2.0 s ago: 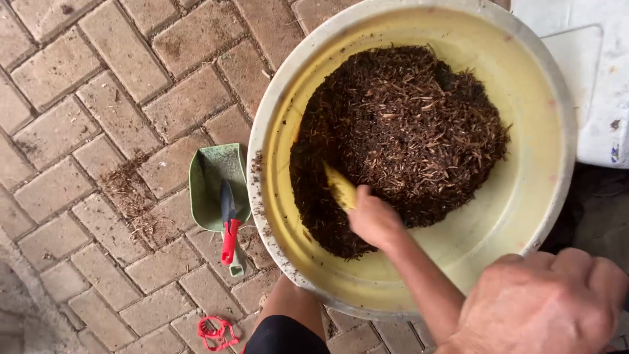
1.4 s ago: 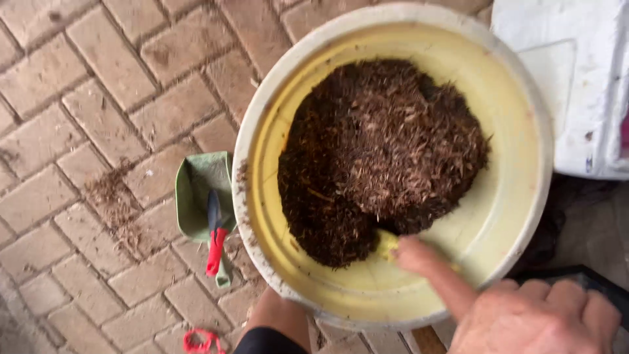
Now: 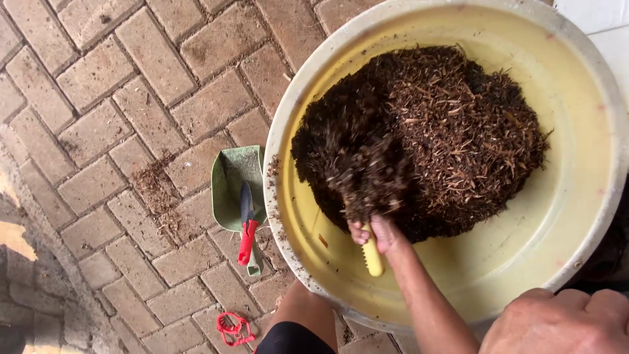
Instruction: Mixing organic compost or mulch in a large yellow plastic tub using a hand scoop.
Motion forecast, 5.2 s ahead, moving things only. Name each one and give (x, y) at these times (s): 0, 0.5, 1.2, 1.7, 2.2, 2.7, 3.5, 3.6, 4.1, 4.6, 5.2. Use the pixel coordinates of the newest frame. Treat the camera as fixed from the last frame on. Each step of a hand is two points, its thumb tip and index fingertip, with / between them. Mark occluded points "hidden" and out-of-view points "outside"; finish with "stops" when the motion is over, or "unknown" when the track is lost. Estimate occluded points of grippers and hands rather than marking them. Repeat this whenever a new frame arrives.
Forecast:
yellow plastic hand scoop: (368, 236) (460, 200) (422, 248) (328, 210) (332, 206) (399, 194) (441, 237) (436, 235) (378, 213) (347, 212) (393, 220)
right hand: (360, 204)/(361, 218) (458, 194)/(439, 213) (428, 247)/(429, 256) (326, 193)/(322, 202) (339, 180)/(328, 188) (403, 183)/(391, 195) (443, 234)/(447, 247) (439, 230)/(445, 245) (385, 208)/(384, 219) (340, 198)/(336, 200) (397, 187)/(385, 205)

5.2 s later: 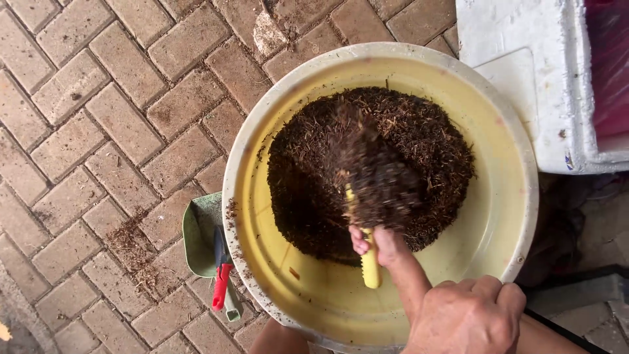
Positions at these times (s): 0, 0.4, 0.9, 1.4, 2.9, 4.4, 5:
yellow plastic hand scoop: (364, 236) (426, 212) (399, 256) (307, 233) (446, 176) (448, 164) (475, 179)
left hand: (496, 309)/(493, 311) (532, 326)/(527, 313) (504, 320)/(497, 297) (452, 233)/(412, 198) (553, 351)/(552, 329) (552, 352)/(538, 334) (537, 337)/(534, 323)
right hand: (363, 206)/(355, 223) (427, 208)/(416, 227) (404, 253)/(408, 255) (302, 221)/(302, 231) (442, 192)/(461, 189) (448, 180)/(462, 173) (473, 193)/(490, 183)

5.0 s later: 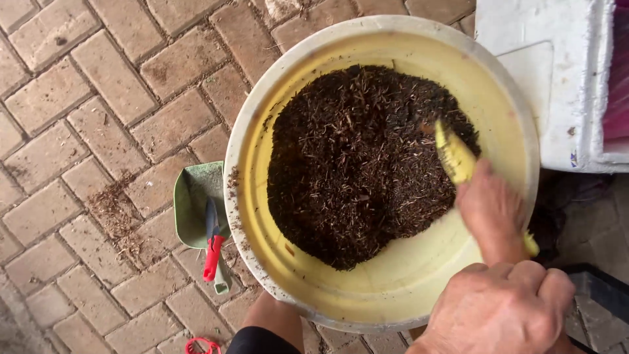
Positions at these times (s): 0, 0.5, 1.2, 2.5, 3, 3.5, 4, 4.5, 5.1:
yellow plastic hand scoop: (464, 169) (403, 199) (396, 195) (392, 155) (419, 131) (379, 149) (388, 161) (371, 133) (385, 159)
left hand: (529, 311)/(528, 298) (519, 300)/(505, 291) (500, 282)/(488, 291) (470, 278)/(458, 282) unknown
right hand: (461, 183)/(478, 174) (407, 215)/(418, 206) (408, 202)/(412, 192) (395, 156)/(397, 158) (431, 145)/(433, 139) (379, 159)/(378, 163) (394, 162)/(395, 164) (381, 136)/(385, 145) (380, 157)/(358, 144)

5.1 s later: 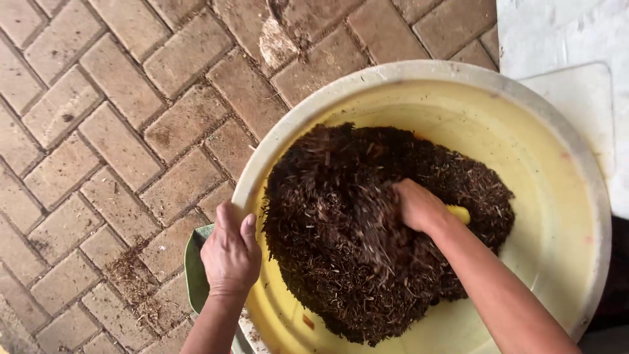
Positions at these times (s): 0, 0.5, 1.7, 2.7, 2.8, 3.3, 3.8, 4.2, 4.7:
yellow plastic hand scoop: (418, 204) (499, 227) (452, 230) (407, 242) (432, 210) (473, 255) (462, 276) (431, 233) (384, 277)
right hand: (412, 202)/(386, 186) (492, 244)/(498, 238) (463, 235)/(466, 223) (420, 250)/(423, 241) (448, 223)/(451, 215) (484, 271)/(489, 268) (449, 247)/(447, 249) (427, 218)/(422, 219) (395, 294)/(406, 278)

